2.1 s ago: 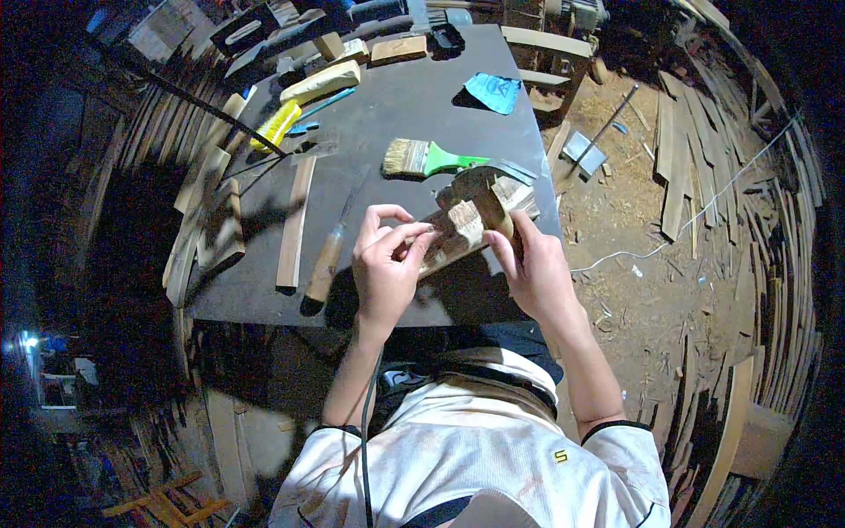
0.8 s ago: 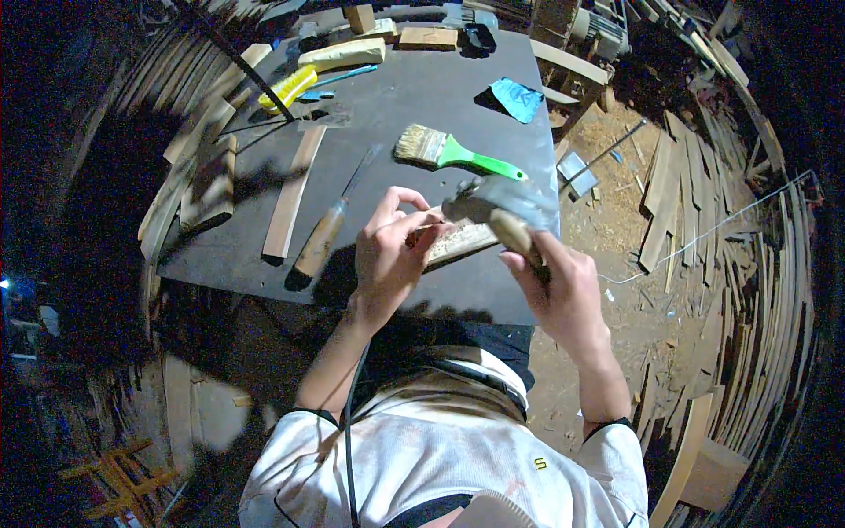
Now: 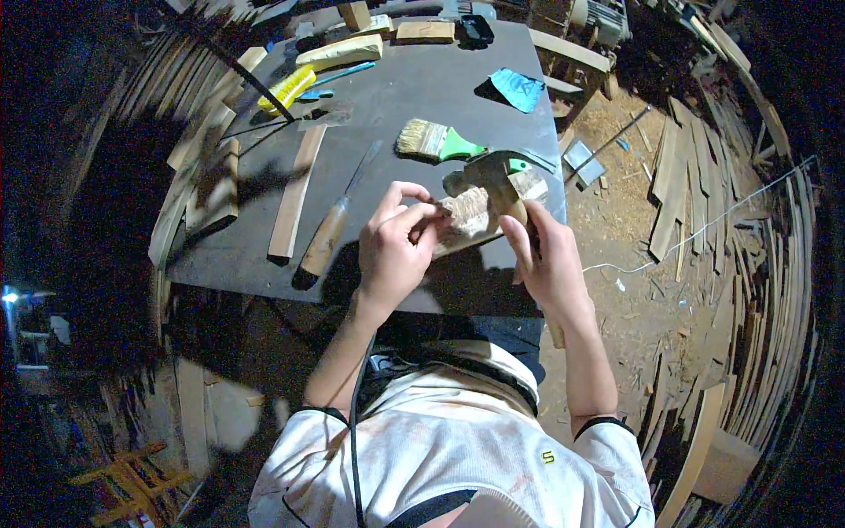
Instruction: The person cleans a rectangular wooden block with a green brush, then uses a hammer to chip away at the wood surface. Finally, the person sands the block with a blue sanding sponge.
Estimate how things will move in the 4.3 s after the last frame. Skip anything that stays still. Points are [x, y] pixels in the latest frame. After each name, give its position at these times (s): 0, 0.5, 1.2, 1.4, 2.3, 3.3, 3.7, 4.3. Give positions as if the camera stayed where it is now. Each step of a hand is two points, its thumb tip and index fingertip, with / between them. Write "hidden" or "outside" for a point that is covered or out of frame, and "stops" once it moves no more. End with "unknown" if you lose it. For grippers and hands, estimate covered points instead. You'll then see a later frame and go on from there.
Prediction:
right hand: [503, 220]/[515, 225] [497, 217]/[510, 215] [501, 218]/[514, 216] [499, 218]/[515, 219] [498, 221]/[511, 216] [500, 219]/[511, 214] [510, 245]/[526, 230] [517, 222]/[515, 223]

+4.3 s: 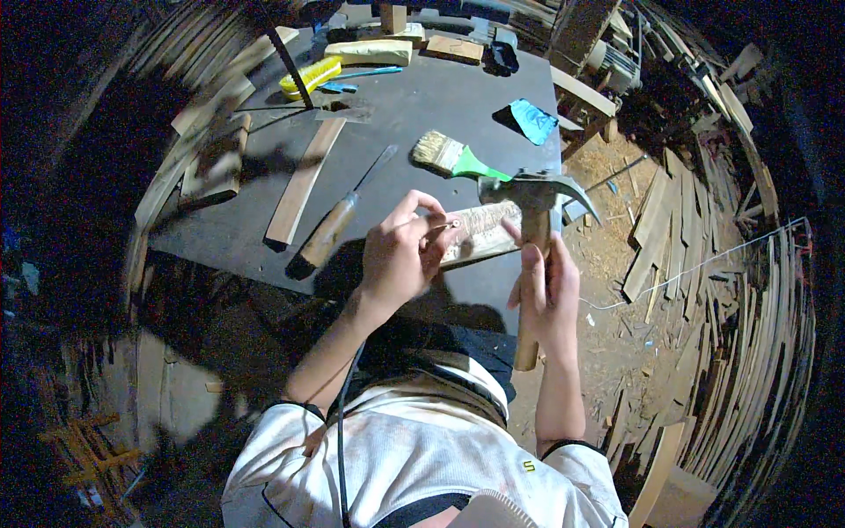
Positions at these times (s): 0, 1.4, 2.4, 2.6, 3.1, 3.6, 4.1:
claw hammer with wooden handle: [535, 244] [531, 248] [516, 241] [509, 247] [504, 249] stops
left hand: [452, 232]/[444, 227] [441, 225]/[437, 219] [440, 229]/[438, 224] [441, 227]/[436, 222] [442, 226]/[435, 224] [443, 228]/[437, 223] [401, 199]/[392, 200]
right hand: [519, 245]/[516, 246] [512, 251]/[519, 241] [504, 244]/[504, 248] [498, 242]/[500, 242] [493, 246]/[498, 233] [491, 246]/[497, 230] [491, 242]/[494, 237]

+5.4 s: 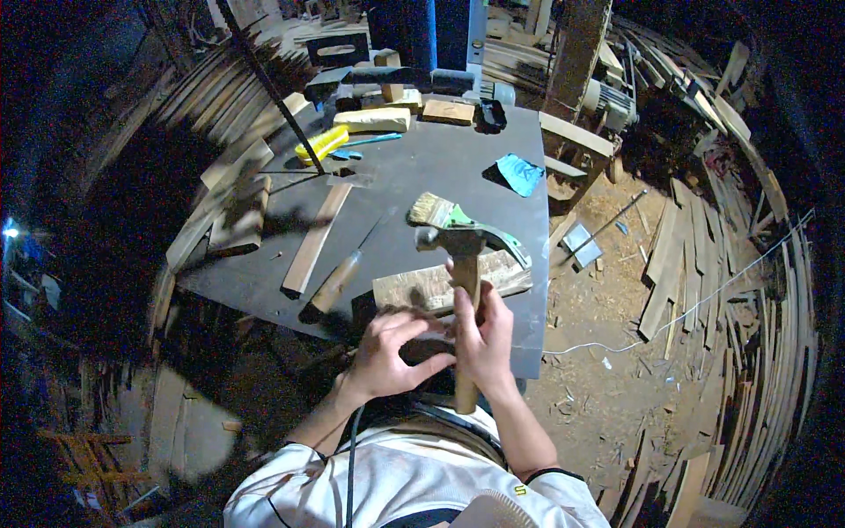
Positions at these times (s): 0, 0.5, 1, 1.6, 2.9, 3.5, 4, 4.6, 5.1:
claw hammer with wooden handle: [466, 290] [412, 280] [277, 274] [294, 275] [294, 283] stops
blue sanding pad: [519, 173] [519, 173] [519, 173] [523, 171] [442, 276] [446, 277] [455, 273] [409, 298] [488, 266]
left hand: [445, 352]/[437, 324] [393, 338]/[397, 326] [281, 296]/[292, 279] [291, 281]/[300, 279] [421, 320]/[394, 259] [426, 327]/[396, 266] [424, 330]/[386, 260] [423, 329]/[363, 254] [427, 330]/[357, 251]
right hand: [455, 297]/[459, 287] [449, 266]/[445, 264] [511, 201]/[522, 179] [504, 189]/[516, 180] [470, 307]/[450, 274] [420, 330]/[404, 296] [451, 309]/[448, 270] [411, 330]/[406, 300] [477, 302]/[458, 275]

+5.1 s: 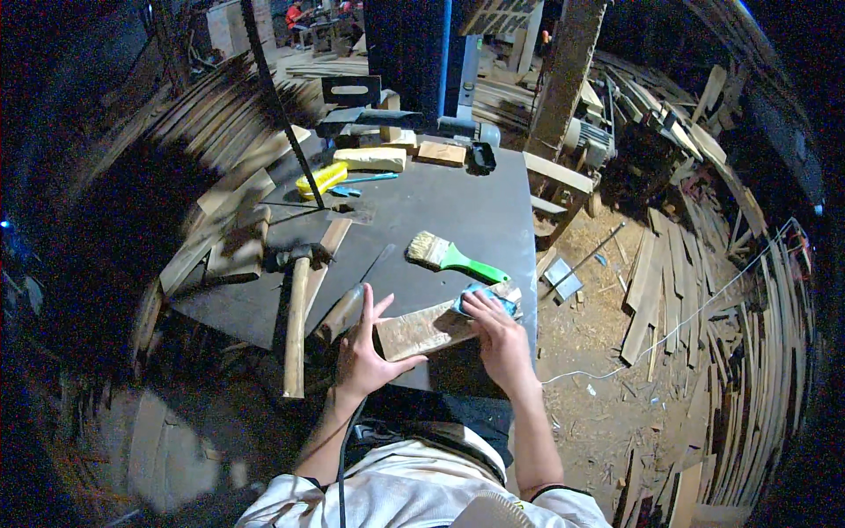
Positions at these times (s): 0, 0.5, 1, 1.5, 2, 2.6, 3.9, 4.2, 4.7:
blue sanding pad: [485, 300] [489, 298] [443, 316] [420, 333] [456, 307] [456, 308] [478, 295] [489, 293] [517, 288]
left hand: [425, 360]/[362, 284] [426, 359]/[362, 282] [422, 357]/[355, 281] [423, 358]/[353, 283] [422, 357]/[355, 284] [423, 355]/[356, 282] [421, 358]/[352, 285] [421, 357]/[356, 284] [422, 362]/[400, 298]
right hand: [472, 334]/[455, 308] [478, 331]/[465, 298] [447, 346]/[431, 313] [432, 357]/[412, 328] [457, 342]/[441, 311] [454, 338]/[444, 306] [469, 326]/[456, 296] [490, 326]/[471, 299] [517, 316]/[503, 284]

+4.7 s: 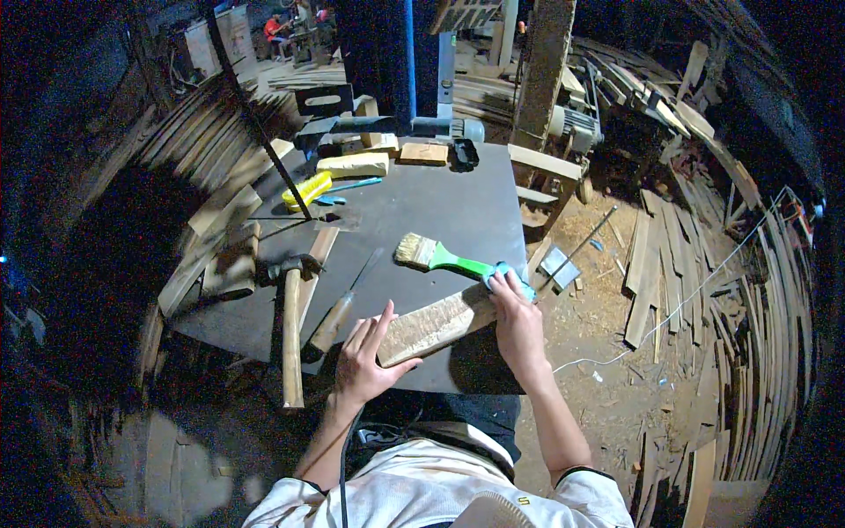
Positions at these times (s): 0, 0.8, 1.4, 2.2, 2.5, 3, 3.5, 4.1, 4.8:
blue sanding pad: [508, 280] [498, 276] [452, 298] [430, 314] [405, 335] [416, 339] [496, 289] [516, 273] [480, 284]
left hand: [419, 362]/[389, 300] [419, 365]/[388, 304] [420, 366]/[383, 301] [423, 367]/[370, 295] [416, 367]/[362, 298] [422, 367]/[358, 299] [425, 367]/[374, 298] [426, 363]/[383, 297] [423, 363]/[384, 301]
right hand: [511, 308]/[494, 277] [493, 312]/[476, 280] [469, 326]/[448, 298] [439, 354]/[421, 322] [417, 368]/[398, 340] [428, 367]/[409, 343] [491, 330]/[474, 296] [492, 300]/[486, 276] [484, 323]/[468, 288]

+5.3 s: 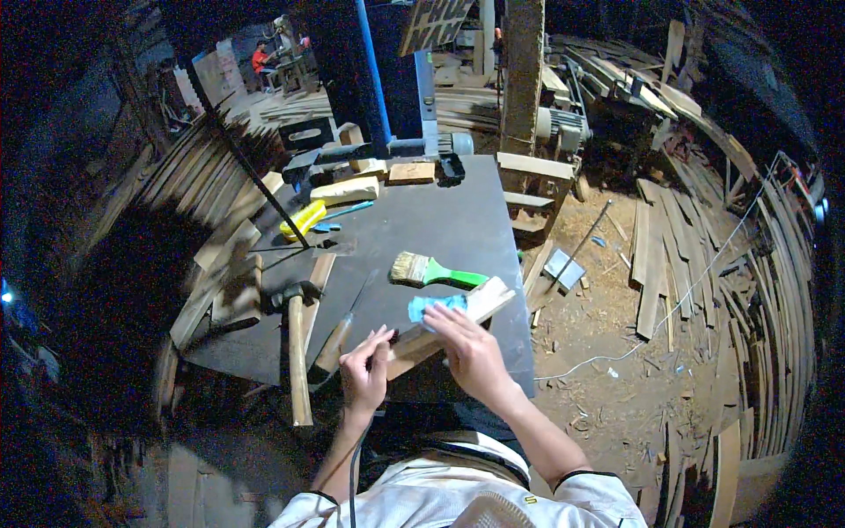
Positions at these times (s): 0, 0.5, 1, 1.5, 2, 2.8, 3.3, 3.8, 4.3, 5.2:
blue sanding pad: [434, 309] [427, 323] [441, 311] [410, 342] [489, 278] [440, 313] [494, 271] [449, 303] [437, 319] [437, 331]
left hand: [401, 347]/[390, 330] [421, 369]/[400, 340] [424, 368]/[399, 348] [422, 366]/[397, 343] [427, 360]/[396, 332] [424, 363]/[397, 334] [425, 363]/[397, 339] [421, 361]/[394, 334] [410, 360]/[396, 339] [429, 375]/[370, 312]
right hand: [455, 345]/[434, 313] [445, 355]/[425, 324] [447, 354]/[427, 322] [439, 364]/[413, 338] [488, 319]/[468, 292] [466, 336]/[443, 314] [489, 315]/[472, 285] [460, 342]/[443, 310] [457, 356]/[437, 321] [444, 366]/[438, 336]

